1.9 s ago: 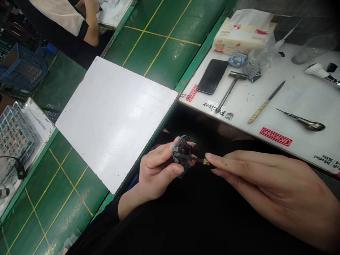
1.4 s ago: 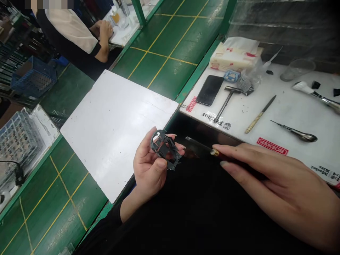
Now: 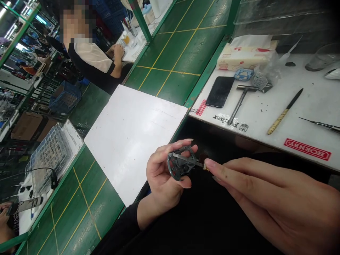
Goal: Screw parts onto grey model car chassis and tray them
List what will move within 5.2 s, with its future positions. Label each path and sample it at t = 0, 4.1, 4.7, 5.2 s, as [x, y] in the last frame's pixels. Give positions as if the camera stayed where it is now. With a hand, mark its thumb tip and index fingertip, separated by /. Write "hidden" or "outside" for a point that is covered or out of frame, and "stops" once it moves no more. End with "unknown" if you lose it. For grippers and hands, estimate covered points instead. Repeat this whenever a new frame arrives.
grey model car body: [182, 163] [187, 168] stops
left hand: [192, 189]/[171, 152] [200, 198]/[180, 154] [197, 191]/[177, 154] [196, 190]/[179, 155]

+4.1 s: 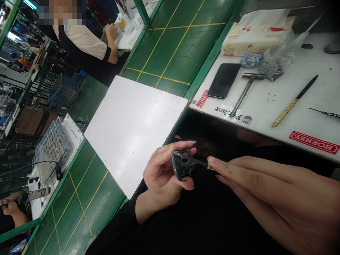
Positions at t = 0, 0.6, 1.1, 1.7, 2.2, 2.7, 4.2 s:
grey model car body: [184, 164] [183, 162] [185, 162] [186, 161] [185, 161] [183, 137] [239, 164]
flat file with red handle: [209, 166] [210, 167] [213, 168] [214, 166] [219, 166] [286, 125] [319, 106]
left hand: [197, 194]/[177, 149] [193, 187]/[173, 148] [192, 185]/[175, 150] [194, 182]/[177, 149] [191, 176]/[177, 147] [179, 132]/[177, 130] [246, 162]/[230, 155]
right hand: [236, 179]/[209, 164] [225, 176]/[201, 161] [226, 173]/[199, 164] [229, 171]/[204, 163] [224, 174]/[200, 164] [276, 135]/[260, 121] [250, 151]/[256, 163]

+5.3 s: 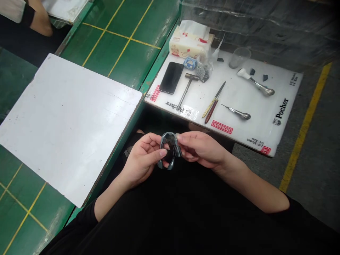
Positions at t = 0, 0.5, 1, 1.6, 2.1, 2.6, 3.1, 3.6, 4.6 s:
left hand: [170, 149]/[164, 144] [166, 143]/[165, 139] [171, 149]/[166, 146] [171, 150]/[161, 145] [170, 153]/[159, 147] [170, 151]/[159, 146] [169, 146]/[163, 145] [170, 147]/[166, 145] [167, 145]/[165, 144]
right hand: [173, 135]/[179, 151] [170, 146]/[171, 154] [175, 151]/[171, 158] [180, 141]/[180, 153] [172, 150]/[179, 155] [172, 149]/[180, 155] [176, 145]/[177, 150] [173, 146]/[176, 145] [169, 159]/[171, 147]

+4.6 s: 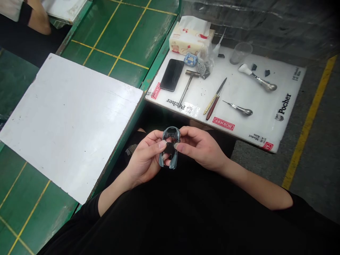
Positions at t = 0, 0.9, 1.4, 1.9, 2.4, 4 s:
left hand: [169, 140]/[166, 140] [169, 149]/[164, 144] [168, 143]/[164, 141] [170, 145]/[167, 142] [173, 154]/[168, 144] [172, 144]/[169, 142]
right hand: [171, 154]/[173, 143] [172, 141]/[182, 151] [169, 152]/[173, 138] [169, 153]/[172, 141] [178, 151]/[177, 152] [172, 131]/[179, 140]

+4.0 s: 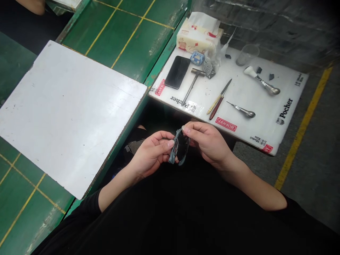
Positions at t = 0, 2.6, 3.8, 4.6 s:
grey model car body: [180, 146] [178, 125] [146, 132] [115, 144]
flat file with red handle: [220, 100] [220, 100] hidden [129, 138]
left hand: [178, 141]/[173, 139] [161, 119]/[172, 122] [133, 123]/[146, 126] [107, 150]/[117, 144]
right hand: [179, 128]/[183, 138] [172, 122]/[171, 114] unknown

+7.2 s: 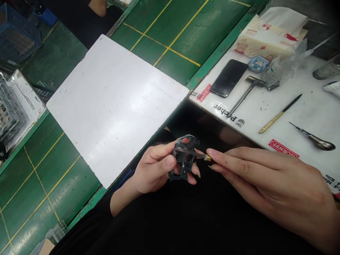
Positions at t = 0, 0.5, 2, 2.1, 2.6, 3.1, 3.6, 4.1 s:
grey model car body: [184, 157] [186, 160] [187, 151] [187, 150] [188, 150] [189, 153] [191, 155] [191, 155]
flat file with red handle: [207, 157] [211, 159] [207, 160] [207, 160] [208, 162] [211, 163] stops
left hand: [176, 156]/[195, 143] [179, 162]/[198, 144] [181, 158]/[190, 132] [181, 160]/[189, 132] [183, 161]/[192, 133] [182, 162]/[192, 134] stops
right hand: [222, 163]/[202, 154] [236, 162]/[209, 155] [221, 167]/[203, 153] [222, 167]/[205, 154] [225, 167]/[206, 157] [227, 171]/[210, 161] [229, 173]/[216, 163] [227, 172]/[215, 163]

